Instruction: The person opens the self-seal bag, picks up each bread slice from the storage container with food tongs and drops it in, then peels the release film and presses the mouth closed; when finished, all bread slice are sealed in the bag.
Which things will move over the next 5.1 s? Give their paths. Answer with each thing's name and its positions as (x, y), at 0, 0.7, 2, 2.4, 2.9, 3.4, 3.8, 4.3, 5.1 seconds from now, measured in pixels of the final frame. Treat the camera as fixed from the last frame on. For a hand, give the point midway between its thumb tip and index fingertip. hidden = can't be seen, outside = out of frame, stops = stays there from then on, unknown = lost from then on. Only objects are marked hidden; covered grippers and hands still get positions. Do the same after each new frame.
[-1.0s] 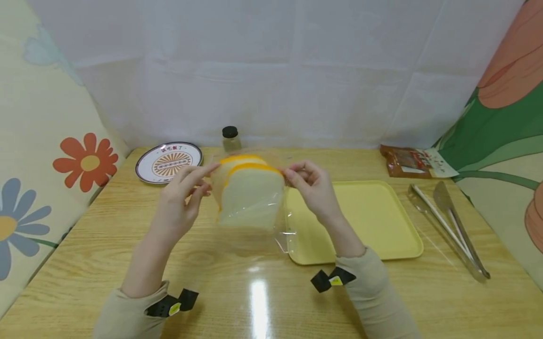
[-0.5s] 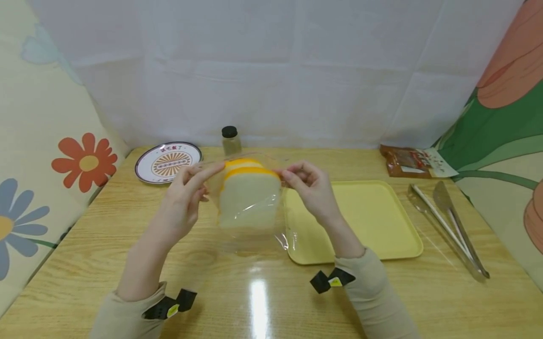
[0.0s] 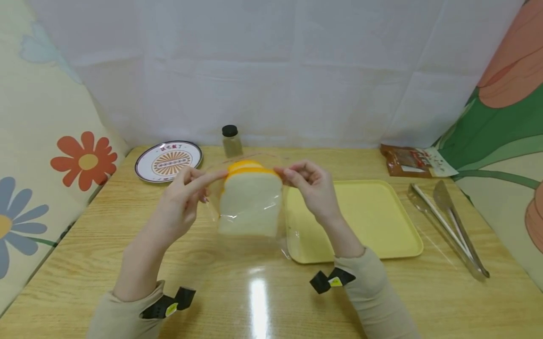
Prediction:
right hand: (267, 173) (270, 172) (270, 177) (270, 177) (274, 173) (273, 177) (272, 184) (271, 182) (218, 172)

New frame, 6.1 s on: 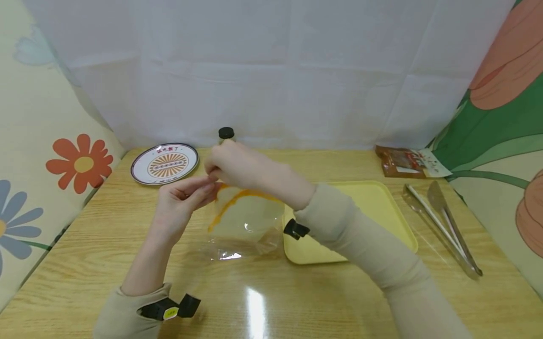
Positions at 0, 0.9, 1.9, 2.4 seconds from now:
right hand: (200, 178) (202, 170) (272, 124) unknown

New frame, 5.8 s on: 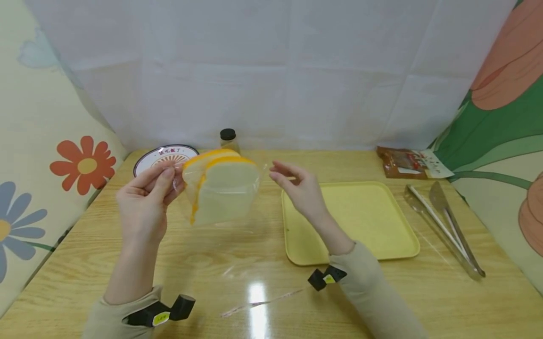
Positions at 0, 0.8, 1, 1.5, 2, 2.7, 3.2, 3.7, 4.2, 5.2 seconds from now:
clear self-seal bag with two bread slices: (223, 194) (229, 197) (230, 194) (231, 196) (222, 198) (227, 190) (233, 199) (240, 198) (246, 201) (241, 210)
left hand: (159, 163) (163, 170) (158, 169) (160, 167) (151, 165) (153, 167) (167, 167) (178, 168) (187, 172) (180, 168)
right hand: (254, 170) (252, 167) (257, 164) (258, 169) (246, 196) (259, 181) (259, 171) (266, 167) (265, 174) (269, 172)

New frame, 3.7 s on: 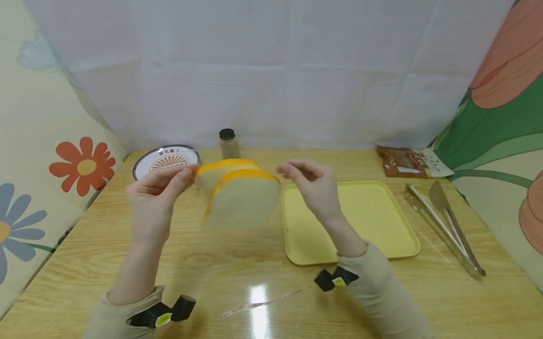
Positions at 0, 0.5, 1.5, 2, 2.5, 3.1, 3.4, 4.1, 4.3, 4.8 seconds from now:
clear self-seal bag with two bread slices: (238, 199) (245, 201) (239, 211) (245, 213) (251, 223) (254, 231) (257, 234) (256, 235) (254, 234) (251, 215)
left hand: (176, 169) (185, 173) (178, 169) (179, 180) (182, 190) (177, 201) (175, 208) (179, 210) (176, 204) (182, 187)
right hand: (265, 167) (264, 174) (268, 172) (275, 172) (282, 176) (291, 181) (295, 183) (295, 187) (290, 187) (280, 184)

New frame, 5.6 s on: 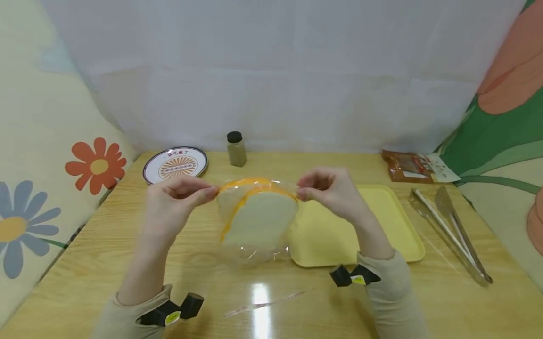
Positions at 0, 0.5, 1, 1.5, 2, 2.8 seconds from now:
clear self-seal bag with two bread slices: (257, 217) (253, 220) (252, 220) (252, 220) (246, 214) (240, 225)
right hand: (280, 189) (239, 184) (222, 200) (243, 204) (261, 192) (261, 193)

